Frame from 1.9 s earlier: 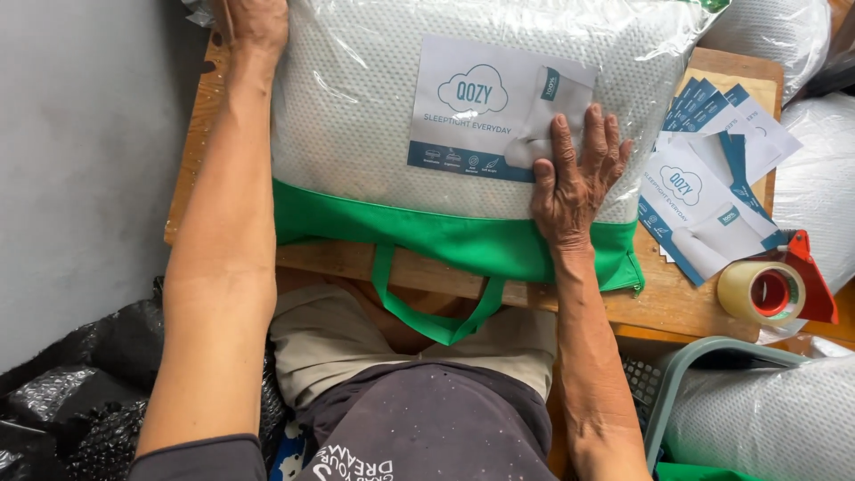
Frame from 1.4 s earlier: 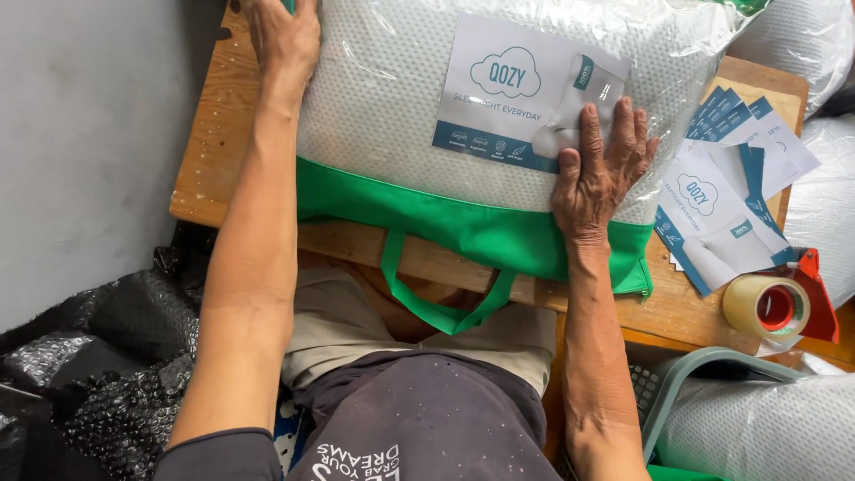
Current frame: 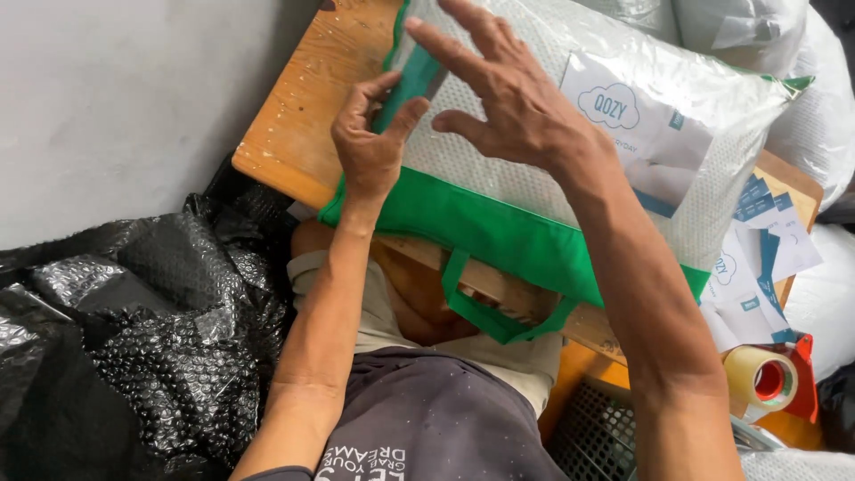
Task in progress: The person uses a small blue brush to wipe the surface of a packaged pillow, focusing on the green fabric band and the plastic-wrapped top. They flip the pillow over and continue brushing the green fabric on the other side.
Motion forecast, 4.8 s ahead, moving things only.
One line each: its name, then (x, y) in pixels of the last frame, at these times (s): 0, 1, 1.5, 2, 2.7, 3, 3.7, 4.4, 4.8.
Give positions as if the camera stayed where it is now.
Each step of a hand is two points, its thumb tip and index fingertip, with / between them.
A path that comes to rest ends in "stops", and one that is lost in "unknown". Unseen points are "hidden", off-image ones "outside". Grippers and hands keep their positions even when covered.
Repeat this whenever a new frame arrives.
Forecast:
packaged pillow in green and clear bag: (568, 154) (540, 132) (538, 131) (537, 144) (529, 143) (535, 142) (543, 141) (588, 149) (609, 153)
small blue-teal brush: (409, 86) (354, 85) (369, 68) (362, 74) (350, 85) (346, 103) (310, 208) (599, 170) (737, 251)
left hand: (421, 101)/(399, 77) (361, 119)/(353, 113) (354, 113)/(346, 118) (357, 112)/(353, 114) (345, 81)/(355, 109) (373, 98)/(367, 114) (393, 97)/(394, 105) (452, 81)/(413, 54) (477, 80)/(419, 38)
right hand: (434, 121)/(413, 25) (370, 92)/(345, 54) (379, 56)/(364, 41) unknown

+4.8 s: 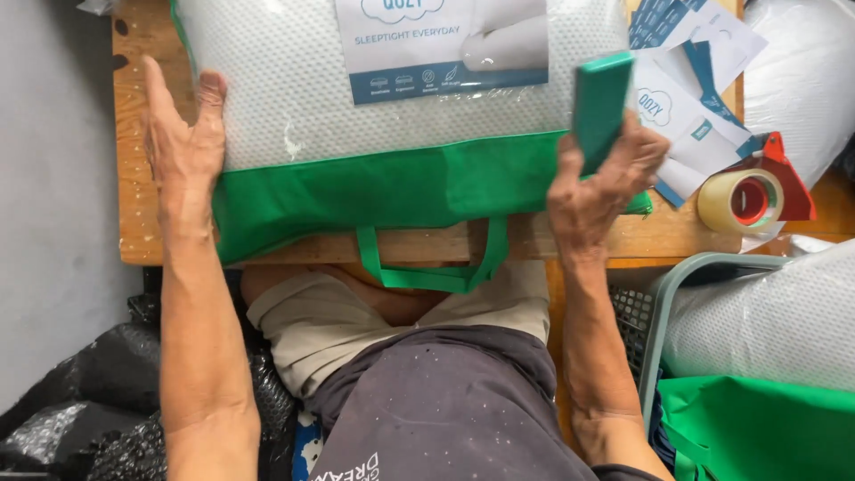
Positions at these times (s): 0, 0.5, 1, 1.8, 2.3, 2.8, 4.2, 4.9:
packaged pillow in green and clear bag: (414, 73) (414, 90) (397, 114) (417, 132) (413, 138) (416, 147) (419, 151) (420, 153)
small blue-teal brush: (600, 107) (383, 176) (377, 262) (375, 287) (411, 177) (380, 204) (476, 268) (432, 289)
left hand: (217, 81)/(154, 65) (351, 132)/(286, 44) (319, 174)/(248, 108) (386, 299)/(372, 277) (376, 261)/(371, 263) (384, 312)/(387, 316) (362, 299)/(371, 299) (393, 308)/(393, 314)
right hand: (560, 143)/(607, 117) (412, 204)/(395, 170) (405, 280)/(379, 242) (402, 301)/(376, 268) (430, 204)/(420, 158) (404, 235)/(389, 183) (481, 300)/(486, 255) (439, 313)/(441, 266)

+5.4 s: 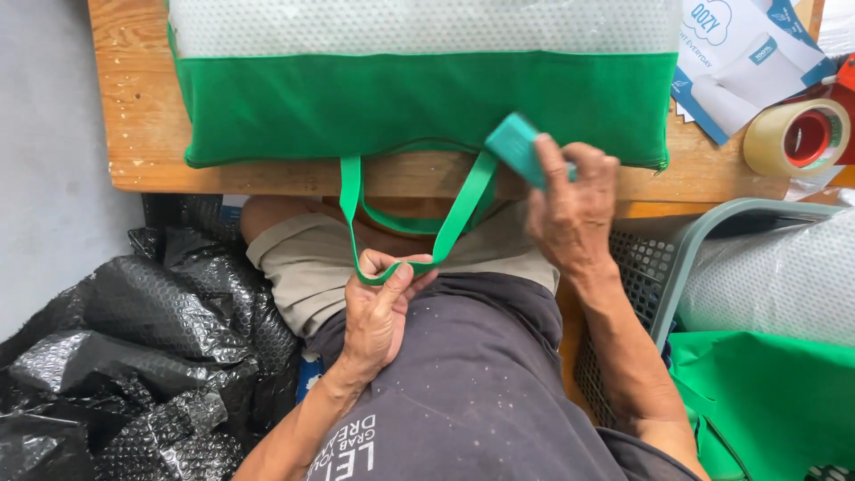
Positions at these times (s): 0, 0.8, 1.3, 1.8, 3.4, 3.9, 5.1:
packaged pillow in green and clear bag: (425, 64) (427, 39) (428, 25) (421, 15) hidden (423, 46) (425, 77)
small blue-teal brush: (525, 151) (475, 93) (491, 182) outside (355, 243) (355, 146) (389, 249)
right hand: (537, 186)/(542, 144) (527, 95)/(493, 71) (528, 192)/(503, 158) (434, 34)/outside (385, 235)/(352, 212) (377, 170)/(353, 132) (421, 267)/(390, 233)

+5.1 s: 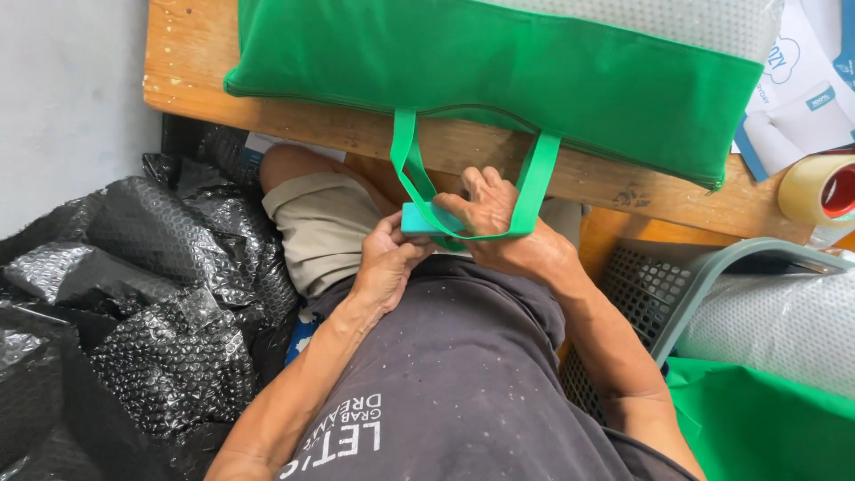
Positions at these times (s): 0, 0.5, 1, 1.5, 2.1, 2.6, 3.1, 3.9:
packaged pillow in green and clear bag: (497, 53) (496, 57) (504, 56) (507, 51) (494, 50) (490, 46) (539, 13) outside
small blue-teal brush: (430, 219) (470, 233) (499, 229) (494, 213) (490, 197) (527, 145) (644, 217) (770, 63)
left hand: (430, 245)/(414, 211) (438, 204)/(443, 205) (455, 205)/(476, 192) (405, 200)/(434, 193) (427, 206)/(441, 211) (433, 215)/(443, 223) (349, 129)/(303, 89) outside
right hand: (458, 244)/(435, 204) (491, 257)/(489, 225) (483, 261)/(511, 226) (500, 244)/(512, 200) (512, 232)/(516, 187) (536, 198)/(549, 155) (637, 248)/(649, 202) (758, 99)/(779, 24)

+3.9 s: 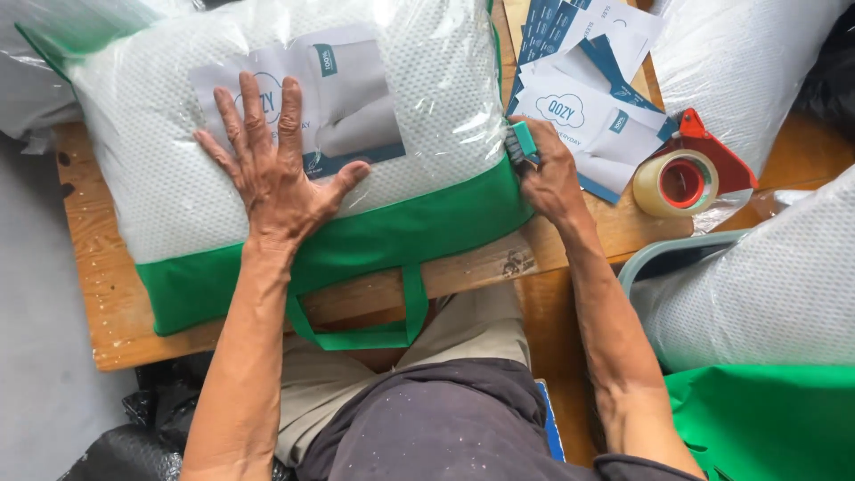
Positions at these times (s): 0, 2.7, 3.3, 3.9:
packaged pillow in green and clear bag: (301, 154) (335, 157) (290, 173) (285, 162)
small blue-teal brush: (522, 144) (507, 258) hidden hidden
right hand: (533, 170)/(509, 120) (509, 269)/(529, 220) unknown

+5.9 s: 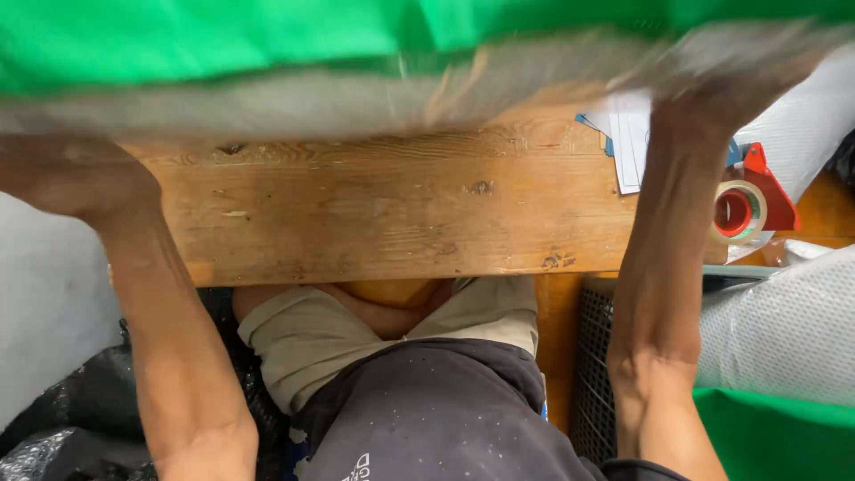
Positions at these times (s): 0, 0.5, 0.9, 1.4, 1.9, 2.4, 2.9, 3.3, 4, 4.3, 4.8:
packaged pillow in green and clear bag: (401, 53) (384, 136) (387, 130) (383, 142) (382, 136) (379, 142) (381, 146) (389, 152) (394, 154) (390, 150) (386, 153)
small blue-teal brush: hidden (620, 139) (621, 63) (369, 95) (609, 104) (518, 79) (613, 116) (551, 147) (442, 186) (584, 201) (617, 233)
right hand: (698, 27)/(679, 29) (635, 150)/(622, 130) (621, 92)/(647, 60) (398, 131)/(396, 83) (608, 108)/(628, 85) (502, 115)/(523, 70) (581, 137)/(647, 104) (523, 175)/(558, 136) (450, 206)/(438, 183) (546, 214)/(598, 196) (579, 240)/(633, 238)

